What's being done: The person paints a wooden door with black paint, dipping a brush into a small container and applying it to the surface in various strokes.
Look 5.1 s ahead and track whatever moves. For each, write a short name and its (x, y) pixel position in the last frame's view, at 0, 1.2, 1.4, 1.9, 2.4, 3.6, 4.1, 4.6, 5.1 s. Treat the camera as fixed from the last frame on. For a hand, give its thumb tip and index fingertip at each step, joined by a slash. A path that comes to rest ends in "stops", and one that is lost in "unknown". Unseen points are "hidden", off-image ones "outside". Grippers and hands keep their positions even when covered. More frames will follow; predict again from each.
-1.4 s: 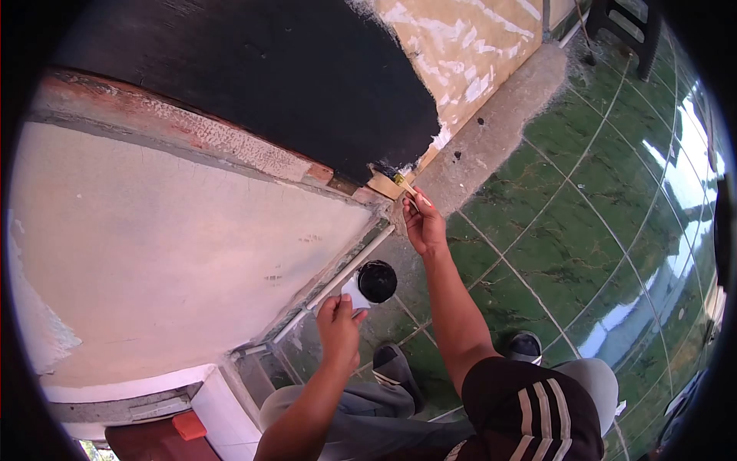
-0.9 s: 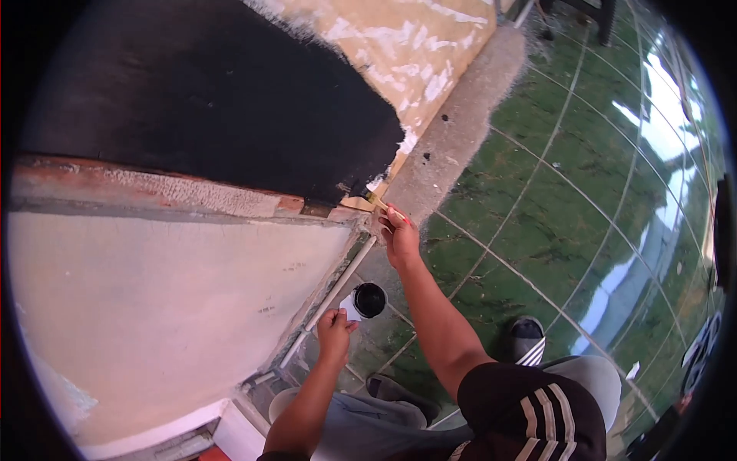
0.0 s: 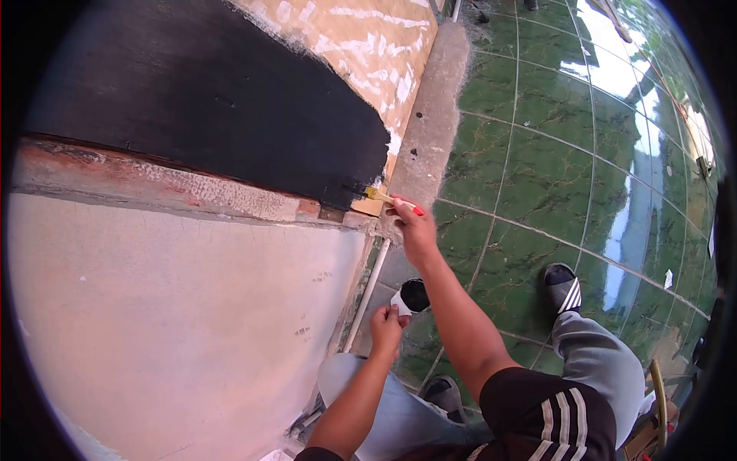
paintbrush with red-tipped wooden handle: (386, 198) (386, 143) (401, 182) (375, 164) (367, 166) (328, 168) (372, 195) (351, 180) (315, 73)
small white container of black paint: (411, 297) (412, 300) (413, 297) (409, 296) (407, 301) (435, 283) (413, 297) stops
left hand: (394, 305)/(400, 311) (401, 306)/(407, 312) (396, 306)/(403, 312) (396, 302)/(403, 309) (402, 303)/(408, 310) (413, 303)/(414, 304) (406, 301)/(411, 309) stops
right hand: (396, 202)/(391, 197) (402, 145)/(394, 145) (407, 174)/(401, 176) (390, 163)/(384, 161) (378, 162)/(371, 162) (332, 158)/(325, 160) (371, 189)/(376, 190) (359, 174)/(354, 174) (338, 66)/(325, 72)

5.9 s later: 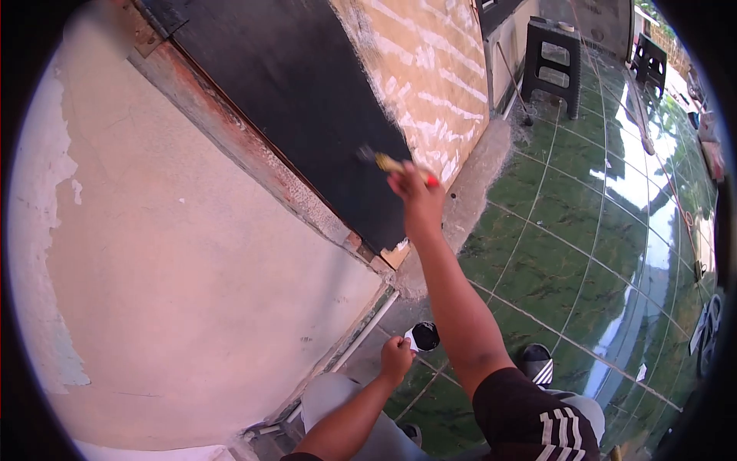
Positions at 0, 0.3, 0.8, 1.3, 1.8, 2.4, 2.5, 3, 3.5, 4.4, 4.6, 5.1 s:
paintbrush with red-tipped wooden handle: (398, 168) (426, 199) (442, 207) (436, 153) (435, 135) (436, 185) (438, 155) (444, 230) (411, 253) (410, 262) (406, 269) (420, 262)
small white container of black paint: (423, 338) (422, 338) (424, 337) (421, 336) (432, 335) (429, 335) (429, 336) (425, 343) (411, 353) (395, 352) (397, 353) (394, 372)
left hand: (408, 339)/(410, 348) (406, 340)/(408, 347) (409, 340)/(411, 346) (406, 339)/(408, 344) (416, 337)/(418, 343) (413, 339)/(415, 346) (413, 339)/(415, 346) (409, 347)/(411, 355) (399, 355)/(401, 361) (380, 357)/(384, 364) (382, 360)/(386, 367) (376, 380)/(379, 385)
right hand: (410, 165)/(404, 166) (427, 197)/(427, 201) (445, 203)/(441, 205) (451, 156)/(445, 157) (446, 133)/(440, 132) (439, 181)/(438, 186) (444, 152)/(438, 155) (449, 226)/(445, 228) (421, 250)/(416, 249) (423, 267)/(418, 265) (415, 269)/(410, 268) (425, 263)/(423, 262)

